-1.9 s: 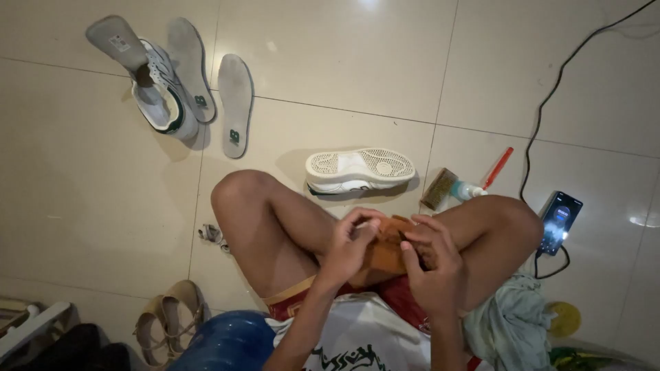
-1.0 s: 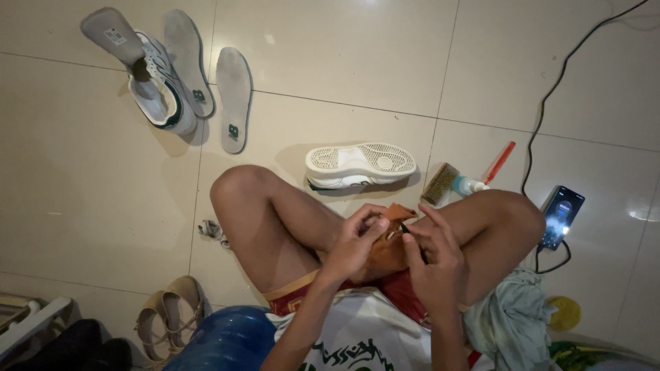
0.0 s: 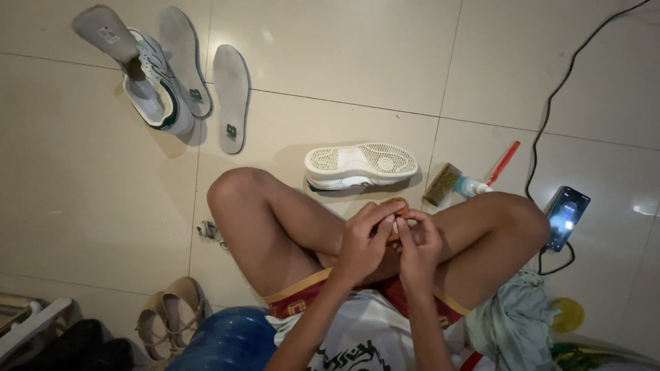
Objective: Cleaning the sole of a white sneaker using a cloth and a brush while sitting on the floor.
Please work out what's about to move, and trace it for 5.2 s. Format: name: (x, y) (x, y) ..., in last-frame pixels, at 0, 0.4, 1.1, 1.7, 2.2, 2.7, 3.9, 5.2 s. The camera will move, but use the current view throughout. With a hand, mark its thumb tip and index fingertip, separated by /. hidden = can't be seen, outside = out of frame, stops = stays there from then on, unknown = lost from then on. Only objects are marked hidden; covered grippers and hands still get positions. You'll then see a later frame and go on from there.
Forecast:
orange cloth: (396, 218) (392, 206) (400, 232) (396, 231) (391, 215) (400, 216) (385, 198) (374, 221)
left hand: (390, 217)/(404, 203) (400, 217)/(412, 202) (403, 217)/(406, 210) (407, 228)/(394, 222) (398, 218)/(393, 215) (397, 220)/(406, 210) (386, 209)/(386, 189) (392, 245)/(389, 227)
right hand: (400, 219)/(403, 215) (406, 209)/(405, 215) (416, 220)/(422, 217) (413, 224)/(401, 212) (403, 229)/(397, 209) (415, 215)/(403, 202) (395, 198)/(388, 194) (394, 228)/(397, 212)

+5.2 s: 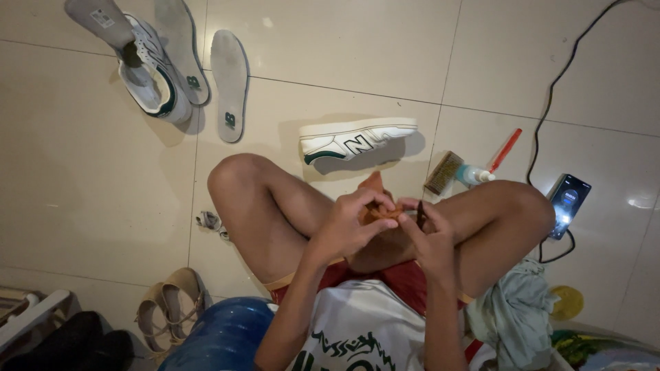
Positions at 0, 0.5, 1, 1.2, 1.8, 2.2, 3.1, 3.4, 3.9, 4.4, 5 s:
orange cloth: (378, 204) (396, 207) (393, 194) (390, 184) (380, 211) (396, 216) (413, 214) (398, 209) (420, 199) (391, 197) (376, 178)
white sneaker with green trim: (357, 141) (357, 141) (357, 141) (357, 141) (357, 141) (357, 141) (357, 141) (357, 141) (380, 147) (363, 154) (354, 147)
small thin dark tool: (420, 214) (443, 215) (434, 219) (408, 232) hidden hidden hidden hidden hidden hidden hidden
left hand: (397, 227)/(394, 209) (376, 211)/(372, 201) (376, 201)/(378, 192) (395, 221)/(398, 213) (397, 228)/(402, 218) (407, 235)/(405, 222) (405, 219)/(422, 209) (354, 141)/(344, 129) (355, 168)/(358, 149) (350, 182)/(343, 147) (340, 177)/(345, 153)
right hand: (398, 212)/(401, 196) (427, 217)/(425, 211) (437, 232)/(440, 218) (401, 234)/(396, 226) (404, 237)/(392, 243) (409, 235)/(417, 223) (423, 220)/(408, 228) (439, 218)/(427, 215) (441, 209)/(426, 206) (398, 190)/(397, 182) (378, 179)/(383, 167)

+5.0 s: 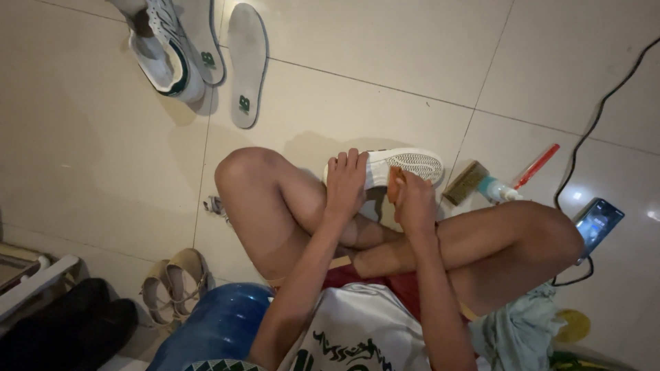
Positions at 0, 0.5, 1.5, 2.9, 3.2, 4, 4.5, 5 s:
orange cloth: (395, 183) (395, 184) (390, 183) (399, 173) (398, 172) (402, 193) (407, 197) (406, 197)
right hand: (397, 185)/(404, 172) (398, 182)/(401, 174) (393, 175)/(399, 179) (401, 199)/(402, 170) (397, 185)/(400, 166) (409, 175)/(409, 177) (422, 177)/(414, 179) (421, 179)/(410, 183)

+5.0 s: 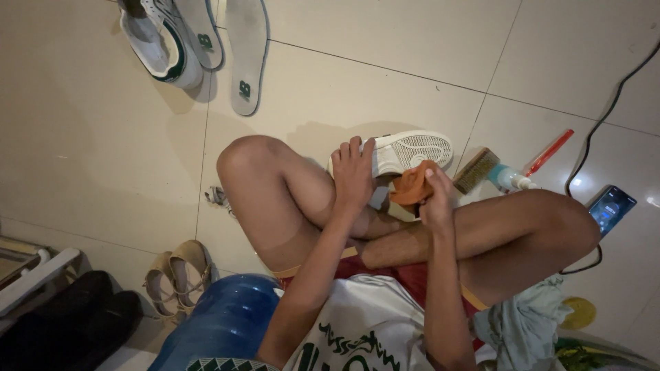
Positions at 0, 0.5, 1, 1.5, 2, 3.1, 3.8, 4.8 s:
orange cloth: (412, 184) (401, 168) (401, 168) (398, 164) (400, 159) (395, 162) (397, 168) (394, 157)
right hand: (428, 165)/(417, 170) (405, 160)/(411, 164) (399, 164)/(410, 164) (403, 153)/(403, 164) (397, 156)/(406, 158) (399, 148)/(400, 158) (403, 158)/(406, 162) (396, 149)/(398, 155)

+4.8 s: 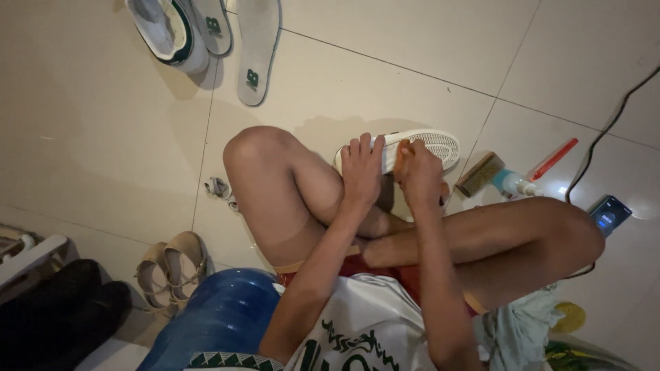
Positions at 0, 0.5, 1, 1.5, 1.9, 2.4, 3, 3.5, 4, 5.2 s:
orange cloth: (402, 158) (400, 160) (400, 162) (423, 182) (417, 183) (419, 174) (419, 175) (416, 175) (418, 171) (412, 171)
white sneaker with green trim: (395, 151) (396, 150) (395, 152) (402, 155) (403, 153) (409, 155) stops
left hand: (379, 157)/(381, 139) (377, 155)/(382, 138) (377, 155)/(382, 140) (378, 173)/(382, 141) (379, 171)/(382, 140) (390, 171)/(389, 143) (386, 171)/(391, 143) (381, 169)/(390, 143) (383, 165)/(391, 144) (385, 154)/(390, 144)
right hand: (404, 150)/(406, 156) (405, 147)/(405, 155) (408, 153)/(412, 158) (440, 166)/(439, 172) (426, 169)/(429, 169) (422, 166)/(427, 163) (423, 170)/(424, 167) (421, 167)/(423, 169) (427, 157)/(423, 169) (417, 168)/(418, 165)

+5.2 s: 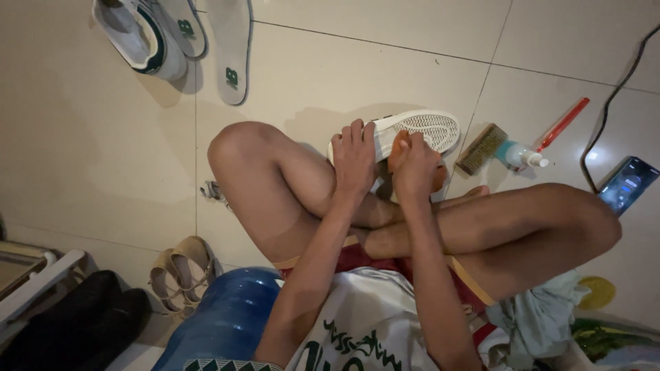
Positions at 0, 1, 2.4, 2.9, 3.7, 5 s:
right hand: (405, 148)/(405, 144) (403, 134)/(406, 141) (408, 147)/(412, 150) (407, 143)/(410, 149) (404, 154)/(414, 151) (406, 137)/(409, 144)

